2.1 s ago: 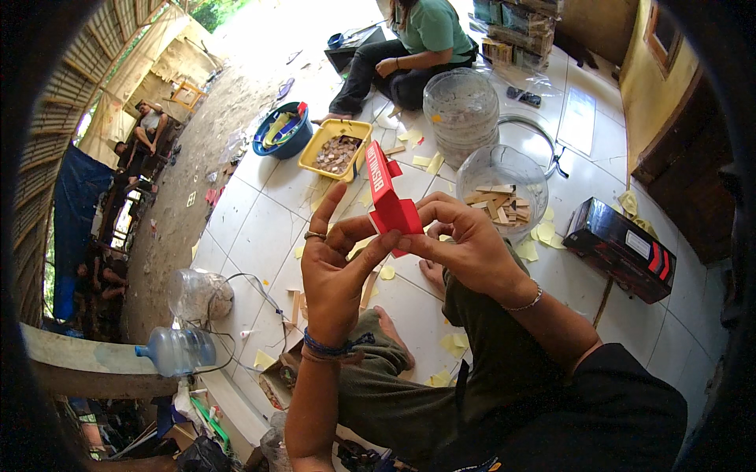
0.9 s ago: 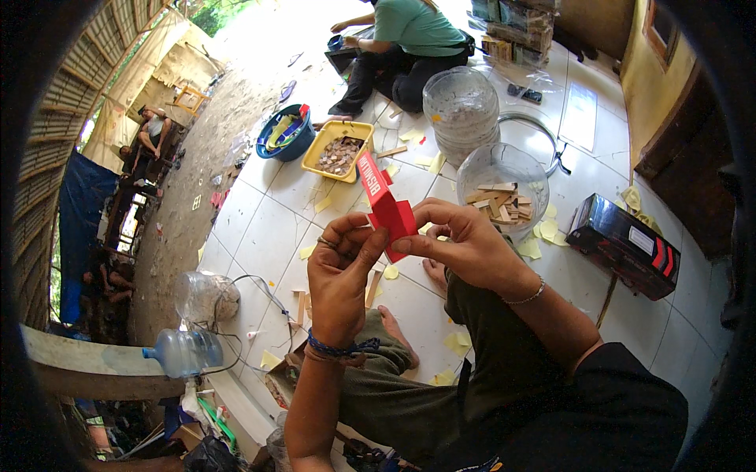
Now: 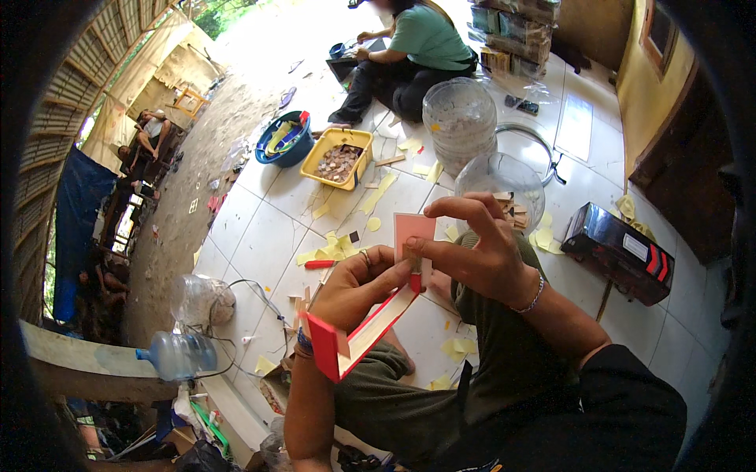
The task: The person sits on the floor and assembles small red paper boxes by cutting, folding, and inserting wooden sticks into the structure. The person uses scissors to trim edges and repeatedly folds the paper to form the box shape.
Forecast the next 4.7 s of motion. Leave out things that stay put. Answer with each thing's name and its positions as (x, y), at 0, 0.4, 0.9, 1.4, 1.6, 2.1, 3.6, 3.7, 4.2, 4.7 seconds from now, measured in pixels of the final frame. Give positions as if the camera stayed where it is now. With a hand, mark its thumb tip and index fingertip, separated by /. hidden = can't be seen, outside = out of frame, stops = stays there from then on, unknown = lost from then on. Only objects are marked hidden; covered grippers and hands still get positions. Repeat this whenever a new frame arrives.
red paper-covered wooden frame: (378, 321) (406, 302) (397, 288) (363, 304) (381, 296) (366, 278) (429, 335) (428, 335) (417, 338) (419, 339)
black-handled scissors: hidden hidden hidden (512, 329) (512, 329) (508, 330) (491, 293) (491, 293) (492, 299) (502, 302)
left hand: (404, 263)/(411, 259) (399, 250)/(399, 249) (397, 244)/(397, 242) (372, 241)/(374, 227) (372, 231)/(376, 230) (395, 229)/(390, 220) (455, 276)/(460, 266) (457, 276)/(462, 262) (454, 292)/(459, 279) (455, 288)/(455, 279)
right hand: (434, 254)/(417, 246) (426, 234)/(421, 212) (428, 213)/(418, 207) (531, 341)/(535, 340) (539, 360)/(544, 358) (513, 340)/(519, 330) (489, 322)/(498, 277) (489, 324)/(498, 278) (495, 321)/(501, 285) (506, 326)/(509, 285)

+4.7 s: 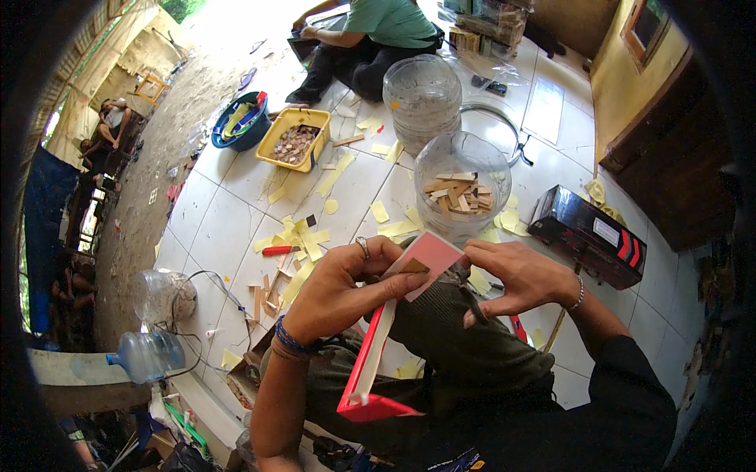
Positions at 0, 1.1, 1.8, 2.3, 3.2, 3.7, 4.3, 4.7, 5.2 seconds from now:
red paper-covered wooden frame: (376, 336) (344, 288) (348, 248) (354, 244) (359, 239) (330, 265) (317, 263) (331, 261) (401, 294)
black-handled scissors: (467, 293) (459, 260) (399, 320) (403, 309) (392, 304) (490, 295) (499, 321) hidden hidden
left hand: (414, 280)/(414, 269) (331, 223)/(325, 210) (337, 270)/(349, 277) (347, 269)/(365, 268) (346, 264)/(362, 260) (299, 201)/(291, 189) (334, 200)/(333, 187) (318, 211)/(319, 199) (309, 245)/(323, 229)
right hand: (472, 317)/(473, 273) (454, 314)/(450, 279) (393, 382)/(393, 342) (389, 368)/(394, 331) (393, 357)/(400, 323) (489, 308)/(501, 303) (461, 243)/(460, 242) (339, 223)/(335, 209) (350, 251)/(334, 245)

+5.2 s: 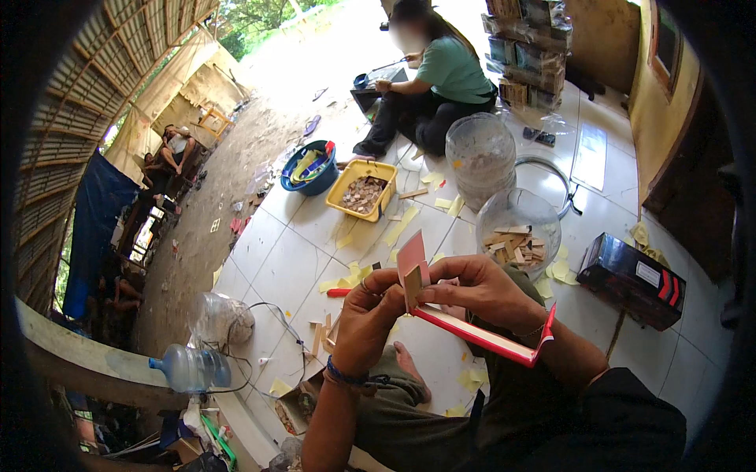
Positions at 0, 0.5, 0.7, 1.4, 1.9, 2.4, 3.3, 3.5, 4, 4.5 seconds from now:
red paper-covered wooden frame: (467, 330) (468, 332) (456, 334) (423, 326) (390, 348) (425, 337) (443, 340) (445, 341) (446, 345) (449, 354)
left hand: (394, 287)/(404, 275) (418, 297)/(418, 279) (418, 294)/(418, 275) (407, 277)/(408, 269) (405, 277)/(416, 270) (414, 282)/(415, 272) (425, 278)/(424, 273) (428, 280)/(425, 272) (437, 289)/(433, 276) (445, 300)/(441, 287)
right hand: (429, 293)/(414, 288) (437, 291)/(426, 290) (435, 294)/(427, 289) (429, 296)/(421, 286) (435, 291)/(426, 286) (431, 293)/(429, 279) (434, 297)/(433, 268) (435, 302)/(431, 262) (441, 286)/(432, 254) (445, 289)/(433, 254)

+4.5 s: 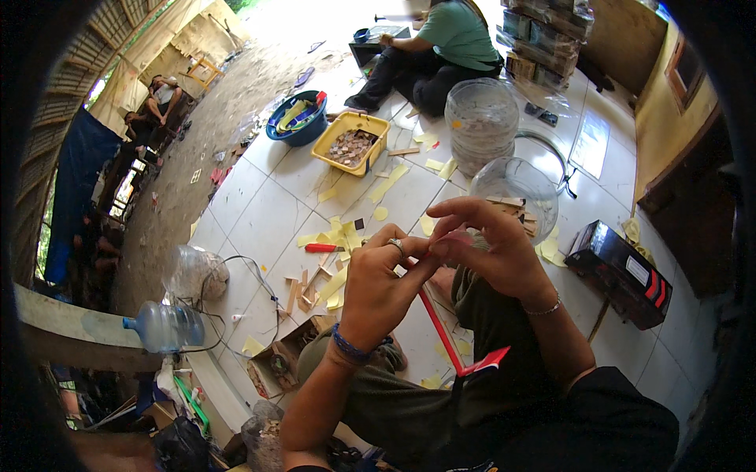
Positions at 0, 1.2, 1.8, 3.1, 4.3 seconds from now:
red paper-covered wooden frame: (439, 324) (443, 309) (445, 294) (378, 298) (431, 303)
left hand: (439, 263)/(435, 248) (437, 254)/(435, 240) (423, 251)/(423, 233) (369, 221)/(379, 221) (420, 262)/(405, 259)
right hand: (442, 250)/(432, 210) (444, 225)/(435, 214) (432, 248)/(430, 235) (422, 265)/(417, 250) (420, 268)/(404, 255)

